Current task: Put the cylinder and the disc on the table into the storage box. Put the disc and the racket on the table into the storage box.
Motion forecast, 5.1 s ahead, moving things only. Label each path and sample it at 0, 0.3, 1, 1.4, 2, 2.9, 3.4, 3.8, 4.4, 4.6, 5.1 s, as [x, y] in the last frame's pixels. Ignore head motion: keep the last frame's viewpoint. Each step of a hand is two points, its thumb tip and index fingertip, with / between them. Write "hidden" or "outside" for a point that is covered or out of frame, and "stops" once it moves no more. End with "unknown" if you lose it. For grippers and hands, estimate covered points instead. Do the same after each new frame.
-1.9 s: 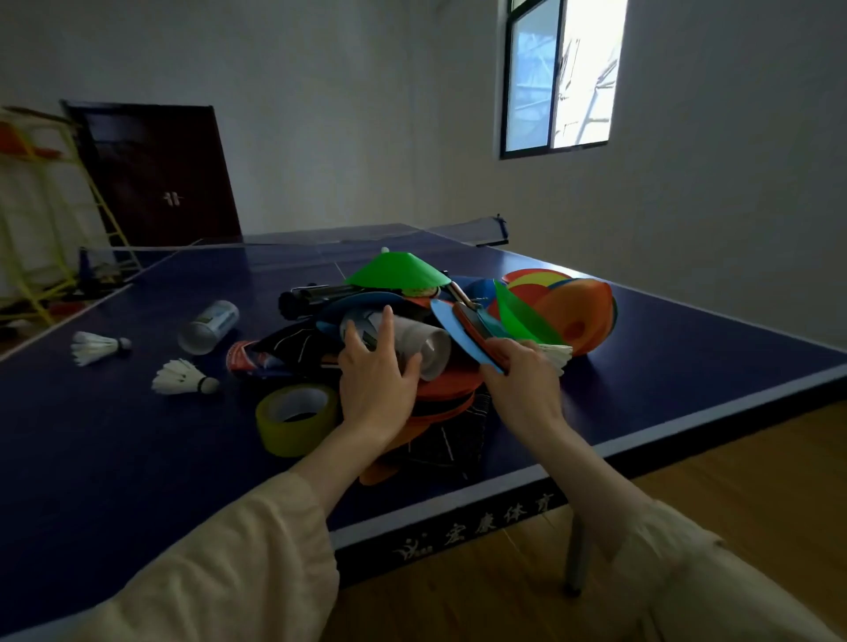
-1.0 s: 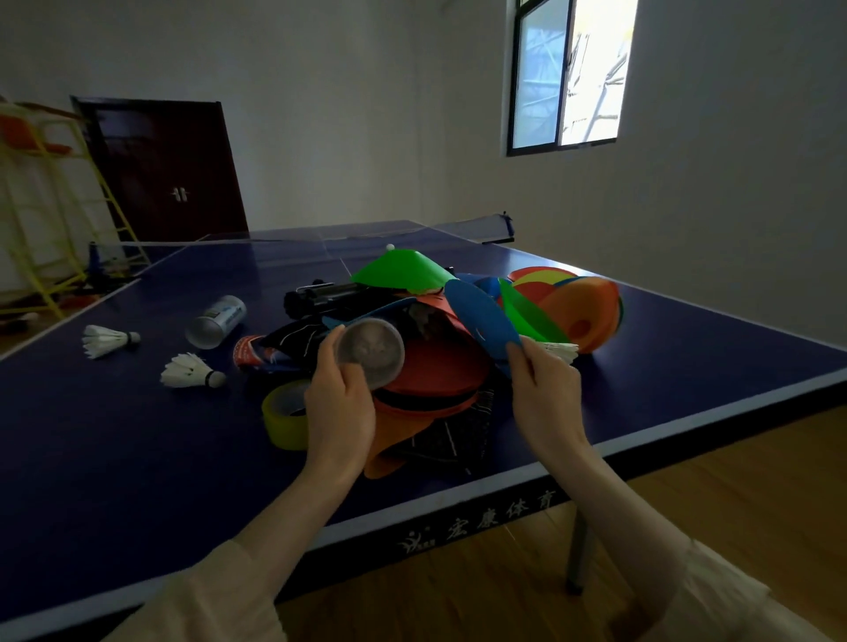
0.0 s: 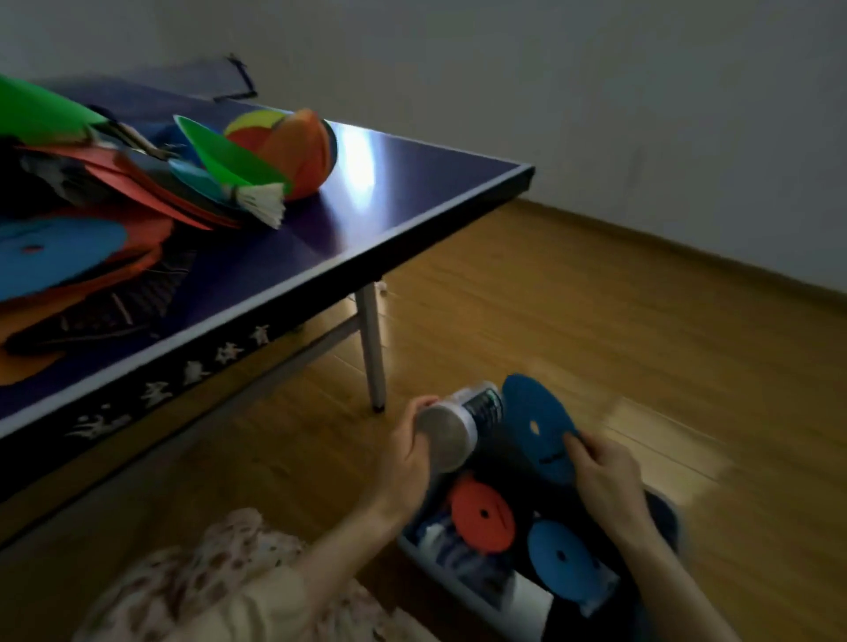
clear plastic shuttlecock tube: [459, 422] [509, 494] [534, 446] stops
flat blue disc: [540, 428] [566, 466] [512, 523] stops
flat blue disc: [46, 252] [46, 252] [46, 252] [46, 252] [12, 261] [7, 249] outside outside [480, 383] [510, 437] [516, 468]
red table tennis paddle: [132, 232] [132, 232] [132, 232] [132, 232] [132, 232] [81, 226] [44, 235] [111, 254] [549, 449] [574, 502] [568, 576]
left hand: [422, 425]/[447, 400] [455, 481]/[456, 440] [437, 476]/[445, 456] [426, 431]/[434, 410] [49, 235]/[55, 200] outside outside outside [478, 385]/[475, 384] [505, 429]/[501, 443] [520, 478]/[520, 451]
right hand: [566, 433]/[555, 448] [595, 472]/[577, 473] [548, 464]/[533, 454] [478, 413]/[467, 414] [172, 244]/[181, 242] [108, 212]/[113, 237] [71, 231]/[93, 243] [176, 262]/[199, 265] [595, 464]/[603, 467] [603, 508]/[614, 515] [581, 518]/[597, 503]

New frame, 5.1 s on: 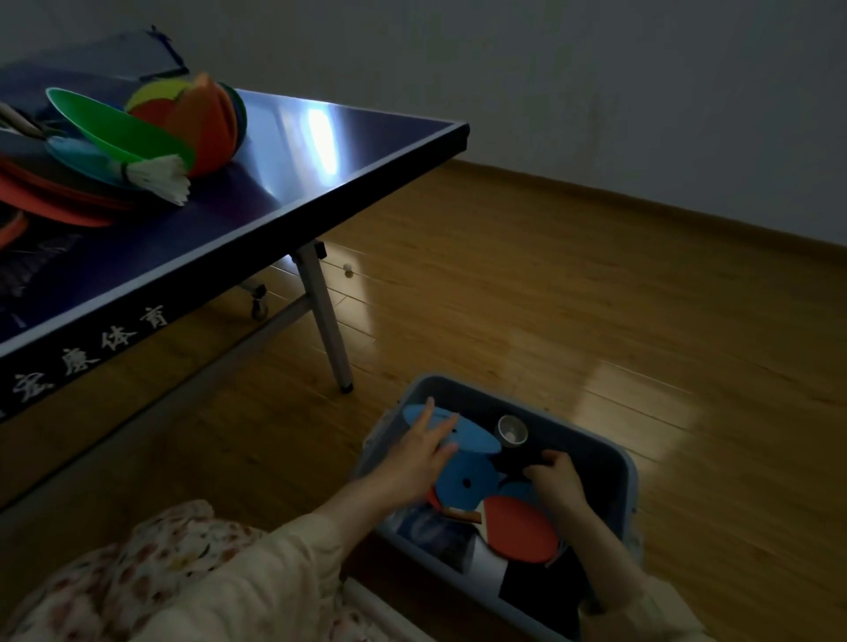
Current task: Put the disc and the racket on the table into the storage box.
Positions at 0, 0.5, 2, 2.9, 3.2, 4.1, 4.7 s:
flat blue disc: [454, 430] [454, 490] stops
black patterned cloth sleeve: [33, 265] [33, 265] outside outside [16, 266] [4, 279] [17, 257]
left hand: [455, 439]/[460, 414] [414, 447]/[421, 424] outside outside outside outside outside
right hand: [528, 474]/[545, 458] [486, 435]/[485, 423] [38, 245]/[15, 227] [38, 253]/outside [64, 224]/[5, 188] outside/[60, 218] [27, 292]/[76, 168]

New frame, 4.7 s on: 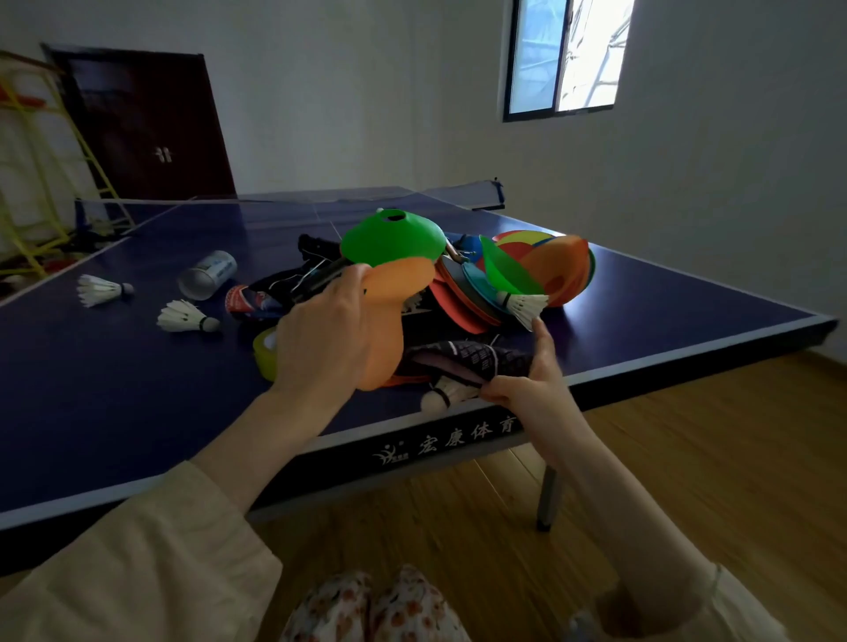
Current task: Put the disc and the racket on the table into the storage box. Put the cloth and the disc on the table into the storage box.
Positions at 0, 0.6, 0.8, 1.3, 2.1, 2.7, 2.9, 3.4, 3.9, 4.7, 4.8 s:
flat orange disc: [385, 311] [440, 305] [439, 306] [444, 313] [455, 321] [739, 612] outside outside stops
black patterned cloth sleeve: [470, 361] [483, 405] [485, 404] [486, 412] [486, 412] [486, 412] [486, 412] [486, 412] [486, 412] [490, 418] [497, 424]
white feather shuttlecock: [449, 394] [463, 480] [458, 479] [450, 488] [466, 564] outside outside outside stops
black and red table tennis paddle: [445, 353] [445, 353] [445, 353] [445, 353] [445, 353] [445, 353] [445, 353] [445, 353] [445, 353] [411, 339] [412, 339]
left hand: [356, 290]/[365, 265] [414, 281]/[421, 252] [412, 282]/[419, 252] [417, 288]/[424, 263] [425, 298]/[433, 273] [718, 566]/[727, 552] outside/[690, 609] outside [613, 491]/[629, 474] [420, 371]/[409, 338] [417, 372]/[408, 340]
right hand: [477, 392]/[525, 313] [485, 423]/[510, 387] [485, 422]/[536, 369] [471, 499]/[490, 463] [459, 575]/[467, 553] outside outside outside [638, 526]/[624, 523] [515, 411]/[503, 408] [523, 413]/[511, 410]

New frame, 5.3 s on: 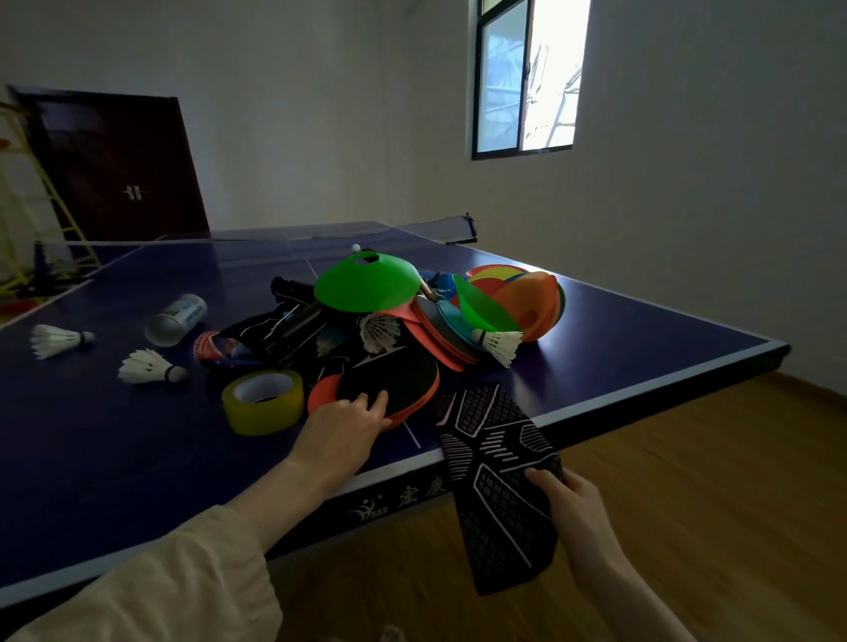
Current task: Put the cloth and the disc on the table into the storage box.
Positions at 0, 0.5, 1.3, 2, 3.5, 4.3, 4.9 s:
black patterned cloth sleeve: [499, 484] [488, 481] [515, 503] outside hidden hidden hidden
black and red table tennis paddle: [389, 381] [388, 400] [399, 371] [672, 516] hidden hidden hidden
flat red disc: [327, 396] [327, 396] [327, 396] [327, 396] [327, 396] [359, 404] [364, 433]
left hand: [372, 439]/[373, 407] [406, 445]/[386, 392] [388, 409]/[368, 421] [717, 567]/[664, 537] [448, 410]/[457, 382] [294, 416]/[280, 412] [291, 414]/[280, 411]
right hand: [526, 472]/[516, 469] [509, 478]/[500, 475] [543, 474]/[527, 474] [819, 619]/[818, 638] [496, 403]/[486, 403] [337, 429]/[360, 394] [340, 484]/[363, 424]

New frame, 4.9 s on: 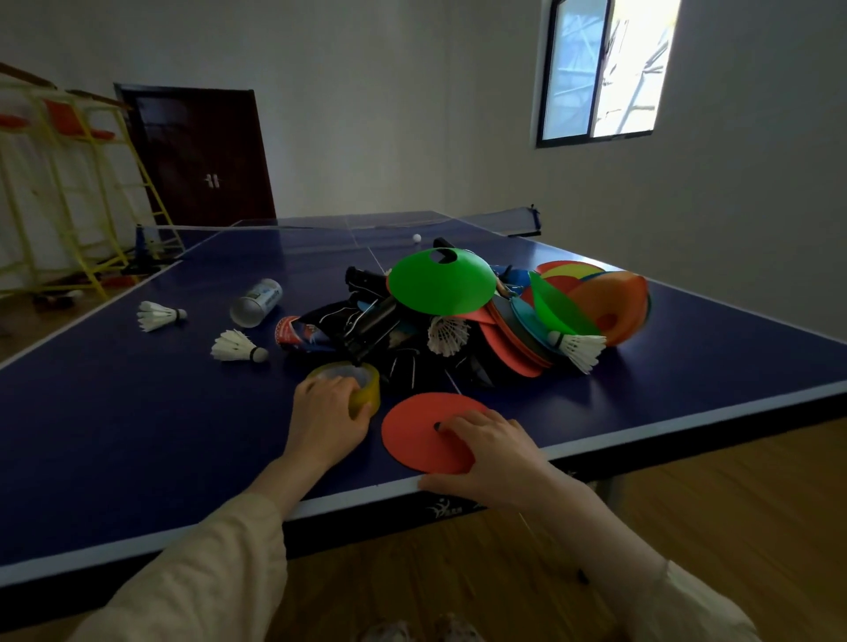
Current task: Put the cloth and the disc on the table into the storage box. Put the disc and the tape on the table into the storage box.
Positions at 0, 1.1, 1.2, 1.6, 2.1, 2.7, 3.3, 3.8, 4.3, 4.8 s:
flat red disc: [437, 430] [600, 526] [685, 602] outside outside hidden hidden hidden hidden hidden
yellow tape roll: [344, 389] [477, 514] [564, 565] outside outside outside stops
black and red table tennis paddle: [516, 330] [516, 330] [516, 330] [516, 330] [516, 330] [516, 330] [516, 330] [515, 327] [517, 317] [507, 354]
left hand: [367, 404]/[356, 400] [516, 567]/[491, 531] [601, 627]/[563, 581] outside outside [663, 596]/[673, 567] [396, 378]/[404, 331] [368, 351]/[353, 327] [395, 372]/[360, 354] [397, 377]/[359, 359]
right hand: [419, 481]/[437, 421] [657, 579]/[630, 545] [740, 630]/[709, 591] outside outside [710, 601]/[701, 590] [533, 373]/[543, 345] [533, 364]/[539, 341] [535, 357]/[540, 349] [513, 395]/[538, 352]

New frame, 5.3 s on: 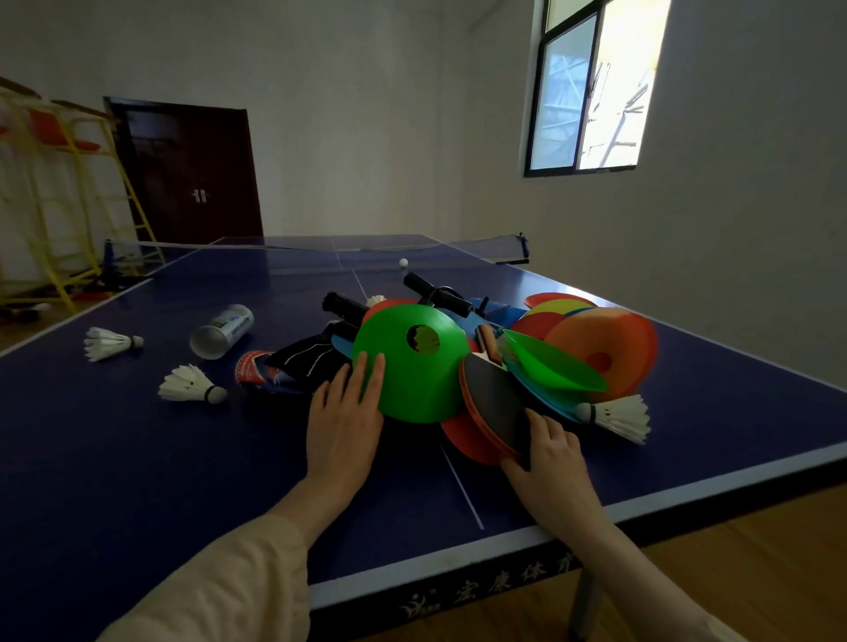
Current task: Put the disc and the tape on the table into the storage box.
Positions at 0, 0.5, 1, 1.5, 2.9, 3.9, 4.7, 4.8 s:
green saucer cone: [412, 363] [362, 324] [386, 331] [687, 552] outside hidden hidden hidden
black and red table tennis paddle: [495, 401] [530, 375] [552, 352] outside outside hidden hidden hidden
flat red disc: [459, 379] [459, 379] [459, 379] [459, 379] [459, 379] [447, 378] [556, 439] [607, 456]
flat red disc: [468, 441] [468, 441] [468, 441] [468, 441] [468, 441] [476, 437] [515, 538] [554, 556]
left hand: [372, 416]/[376, 356] [325, 382]/[335, 406] [347, 399]/[360, 428] [621, 632]/outside outside [432, 399]/[430, 398] [508, 434]/[514, 430] [534, 456]/[540, 451]
right hand: [502, 452]/[532, 401] [533, 418]/[531, 395] [551, 412]/[557, 379] outside outside [513, 433]/[523, 415] [582, 447]/[597, 441] [634, 467]/[657, 460]

